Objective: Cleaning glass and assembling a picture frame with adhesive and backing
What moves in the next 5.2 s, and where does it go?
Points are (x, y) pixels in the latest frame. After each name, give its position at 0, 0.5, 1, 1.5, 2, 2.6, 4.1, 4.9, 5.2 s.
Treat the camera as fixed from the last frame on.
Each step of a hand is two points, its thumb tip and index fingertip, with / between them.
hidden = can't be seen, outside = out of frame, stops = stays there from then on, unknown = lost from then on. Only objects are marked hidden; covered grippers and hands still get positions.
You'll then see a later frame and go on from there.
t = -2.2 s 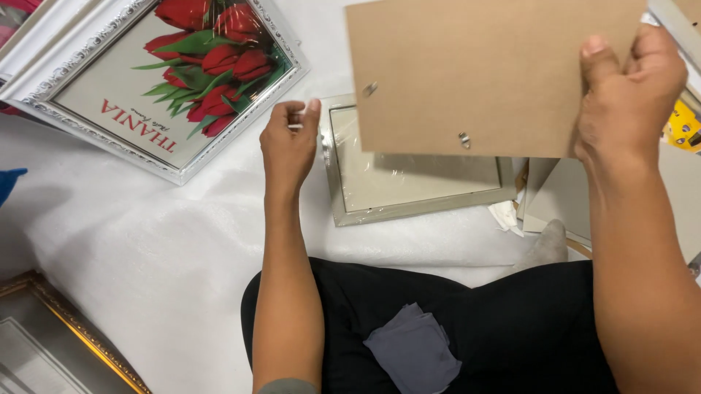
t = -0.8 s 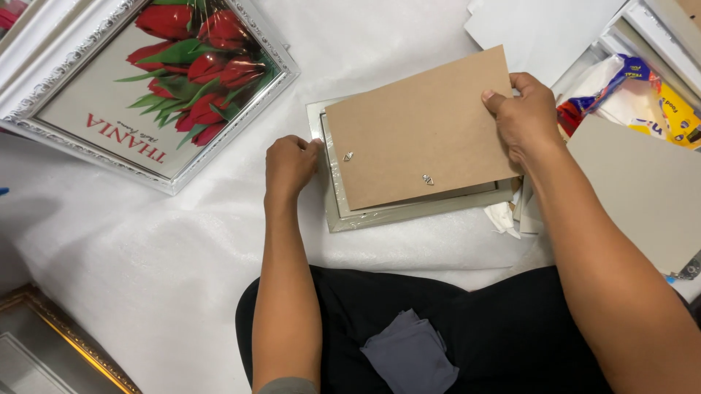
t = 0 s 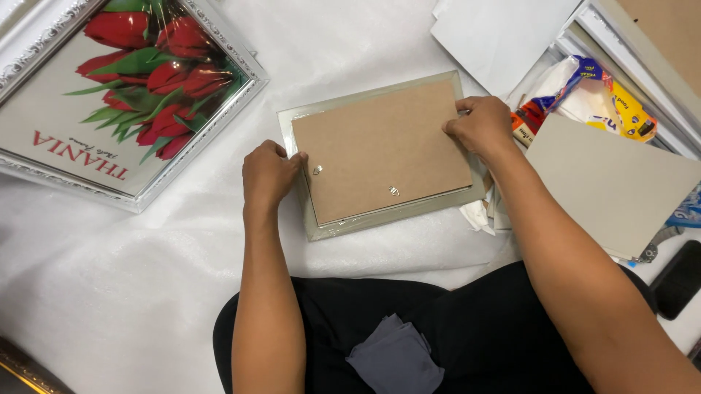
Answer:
left hand: (300, 157)/(283, 161) (300, 159)/(281, 159) (289, 153)/(282, 157) (301, 158)/(282, 159) (301, 158)/(284, 159) (314, 189)/(287, 175) (293, 177)/(290, 185) (298, 177)/(289, 183) (300, 178)/(290, 184)
right hand: (450, 131)/(454, 111) (449, 133)/(455, 114) (442, 127)/(456, 111) (445, 134)/(459, 122) (442, 130)/(456, 124) (447, 158)/(475, 128) (464, 132)/(468, 134) (457, 135)/(466, 139) (463, 133)/(467, 136)

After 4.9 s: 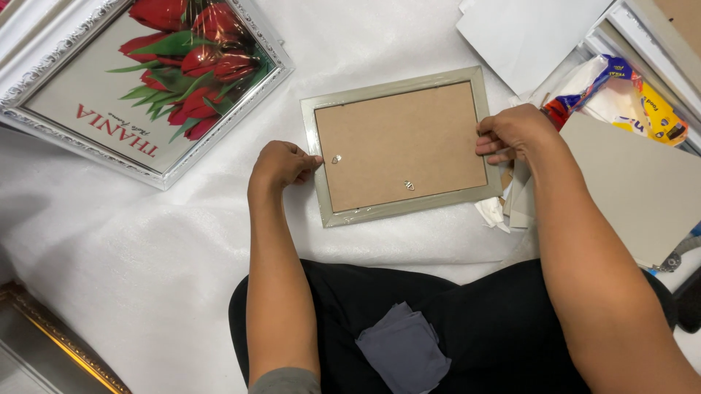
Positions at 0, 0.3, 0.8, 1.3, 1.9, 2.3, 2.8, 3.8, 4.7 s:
crumpled white tissue: (491, 211) (491, 211) (491, 211) (491, 211) (491, 211) (491, 211) (491, 211) (405, 201) (442, 196)
left hand: (317, 162)/(308, 167) (320, 163)/(309, 168) (328, 173)/(311, 172) (329, 172)/(311, 169) (318, 163)/(309, 167) (322, 164)/(308, 167) (323, 164)/(310, 168) (339, 165)/(308, 147) (337, 155)/(311, 146)
right hand: (477, 129)/(485, 134) (483, 127)/(486, 130) (489, 124)/(485, 129) (486, 124)/(489, 127) (483, 126)/(487, 130) (485, 132)/(484, 136) (485, 131)/(486, 133) (399, 219)/(401, 206) (441, 254)/(433, 205)

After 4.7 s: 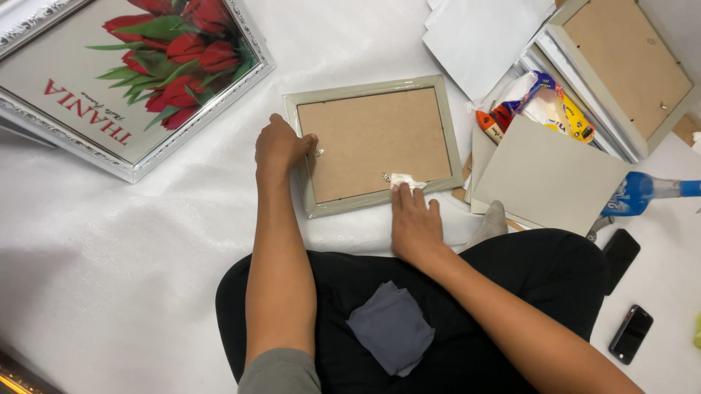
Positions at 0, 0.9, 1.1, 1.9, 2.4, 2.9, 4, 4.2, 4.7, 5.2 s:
brown backing board: (375, 144) (380, 140) (379, 139) (383, 139) (375, 138) (372, 135) (392, 154) stops
grey-beige picture frame: (375, 144) (380, 140) (379, 139) (383, 139) (375, 138) (372, 135) (390, 154) stops
crumpled white tissue: (405, 182) (438, 189) (466, 173) (446, 78) (363, 82) (277, 97) hidden hidden hidden hidden
grey cardboard sheet: (548, 177) (548, 177) (548, 177) (548, 177) (548, 177) (548, 177) (548, 177) (574, 189) (583, 175) (575, 152)
left hand: (311, 139)/(283, 130) (376, 201)/(360, 122) (379, 201)/(362, 122) (374, 198)/(361, 120) (371, 195)/(357, 118) (362, 156)/(349, 129) (359, 121)/(331, 96) (359, 118)/(329, 96) (360, 116)/(328, 95) (357, 116)/(323, 95)
right hand: (404, 235)/(396, 191) (425, 230)/(437, 196) (456, 210)/(465, 180) (455, 117)/(449, 83) (381, 112)/(365, 89) (299, 124)/(279, 110) (462, 204)/(456, 197) (508, 194)/(486, 166) (544, 143)/(542, 144) (526, 132)/(519, 116)

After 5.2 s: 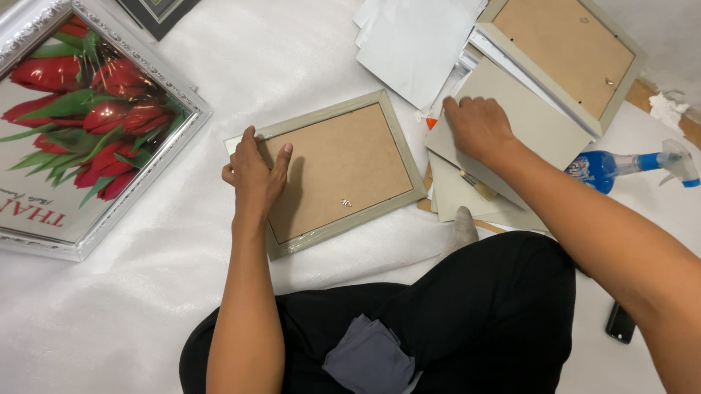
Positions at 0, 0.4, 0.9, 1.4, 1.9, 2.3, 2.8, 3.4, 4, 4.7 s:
brown backing board: (334, 172) (333, 172) (332, 171) (332, 173) (329, 172) (325, 168) (321, 164) (323, 162) (320, 162) (326, 159)
grey-beige picture frame: (331, 173) (330, 173) (329, 172) (331, 174) (328, 173) (326, 168) (321, 164) (323, 162) (320, 162) (326, 159)
grey cardboard sheet: (513, 131) (507, 130) (515, 158) (508, 162) stops
orange-handled paintbrush: (455, 155) (455, 155) (455, 155) (441, 135) (459, 110) (318, 188) (328, 185) (302, 181) (327, 144) (301, 193)
left hand: (289, 143)/(254, 129) (289, 143)/(254, 129) (286, 142)/(249, 127) (270, 140)/(232, 127) (267, 139)/(228, 127) (252, 138)/(213, 129) (257, 141)/(219, 130) (256, 139)/(218, 129) (250, 138)/(209, 127) (218, 117)/(192, 126)
right hand: (463, 122)/(454, 107) (464, 171)/(439, 128) (462, 180)/(443, 165) (449, 149)/(455, 139) (467, 89)/(474, 87) (339, 177)/(336, 171) (344, 192)/(333, 182) (318, 201)/(300, 190) (340, 160)/(326, 147) (323, 199)/(311, 188)

